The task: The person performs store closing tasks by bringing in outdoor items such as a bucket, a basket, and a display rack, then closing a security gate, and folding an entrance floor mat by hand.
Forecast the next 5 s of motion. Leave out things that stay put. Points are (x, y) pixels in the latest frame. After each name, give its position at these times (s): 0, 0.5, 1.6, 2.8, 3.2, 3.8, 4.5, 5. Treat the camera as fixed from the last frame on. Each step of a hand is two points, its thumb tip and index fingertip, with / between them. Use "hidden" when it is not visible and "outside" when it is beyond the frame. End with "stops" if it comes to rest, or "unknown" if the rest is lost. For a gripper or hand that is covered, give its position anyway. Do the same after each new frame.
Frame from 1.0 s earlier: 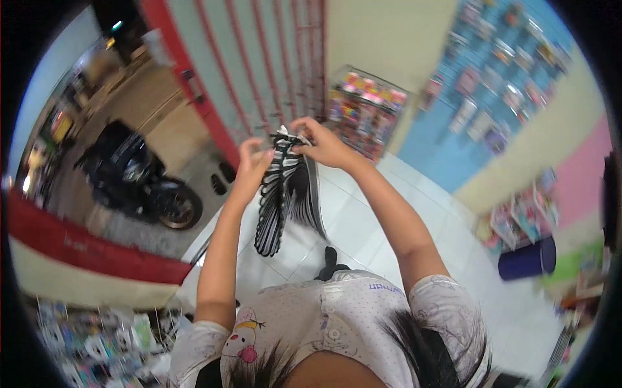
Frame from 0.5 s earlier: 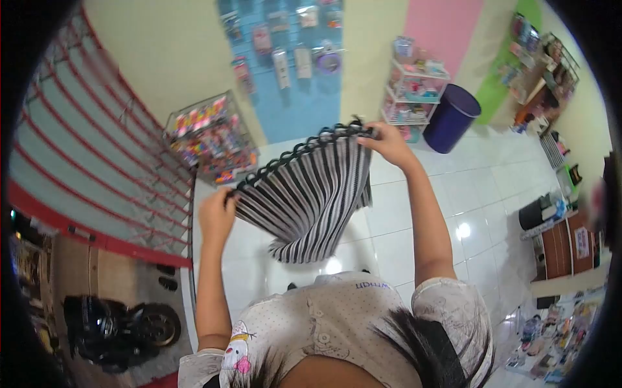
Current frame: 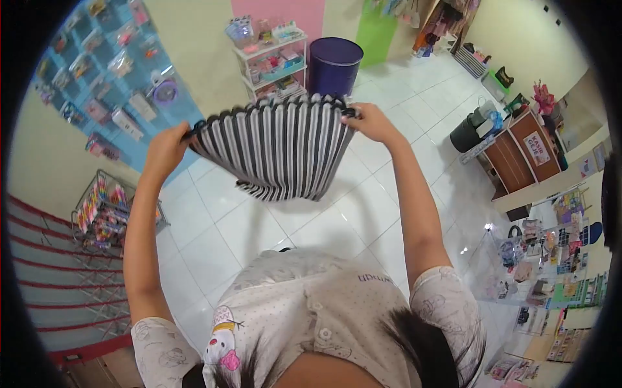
black and white striped floor mat: (274, 150) (379, 34) (460, 23) (487, 43) (498, 38) (489, 37) (477, 33) (470, 34)
left hand: (187, 135)/(179, 134) (357, 4)/(354, 1) (399, 46)/(398, 47) (466, 36)/(466, 36) (486, 21)/(486, 20) (490, 31)/(489, 30) (471, 28)/(470, 30) (466, 32)/(465, 35)
right hand: (345, 118)/(350, 117) (424, 42)/(436, 37) (472, 23)/(474, 23) (504, 47)/(505, 48) (516, 51)/(514, 51) (491, 31)/(490, 32) (481, 36)/(478, 37) (472, 33)/(470, 35)

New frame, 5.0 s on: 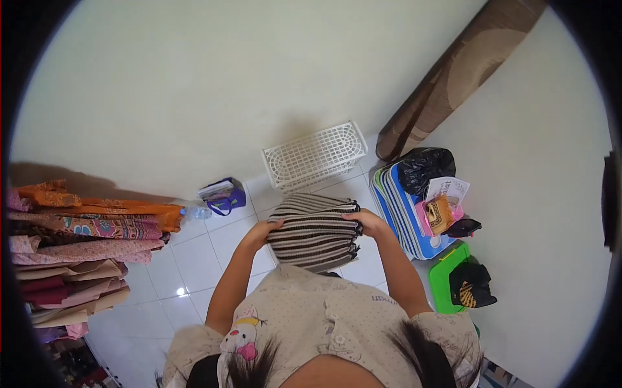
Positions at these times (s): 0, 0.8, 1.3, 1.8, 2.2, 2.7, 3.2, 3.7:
black and white striped floor mat: (313, 231) (315, 152) (314, 151) (311, 145) (322, 143) (322, 143) (322, 143) hidden
left hand: (282, 221)/(284, 224) (295, 164)/(293, 175) (296, 156)/(286, 166) (293, 153)/(286, 160) (284, 161)/(273, 162) (292, 187)/(290, 190) (439, 218)/(436, 219) (446, 385)/(441, 384)
right hand: (344, 216)/(339, 213) (341, 152)/(344, 159) (331, 147)/(347, 146) (335, 135)/(341, 139) (350, 115)/(350, 116) (483, 145)/(489, 130) (457, 313)/(458, 309) outside

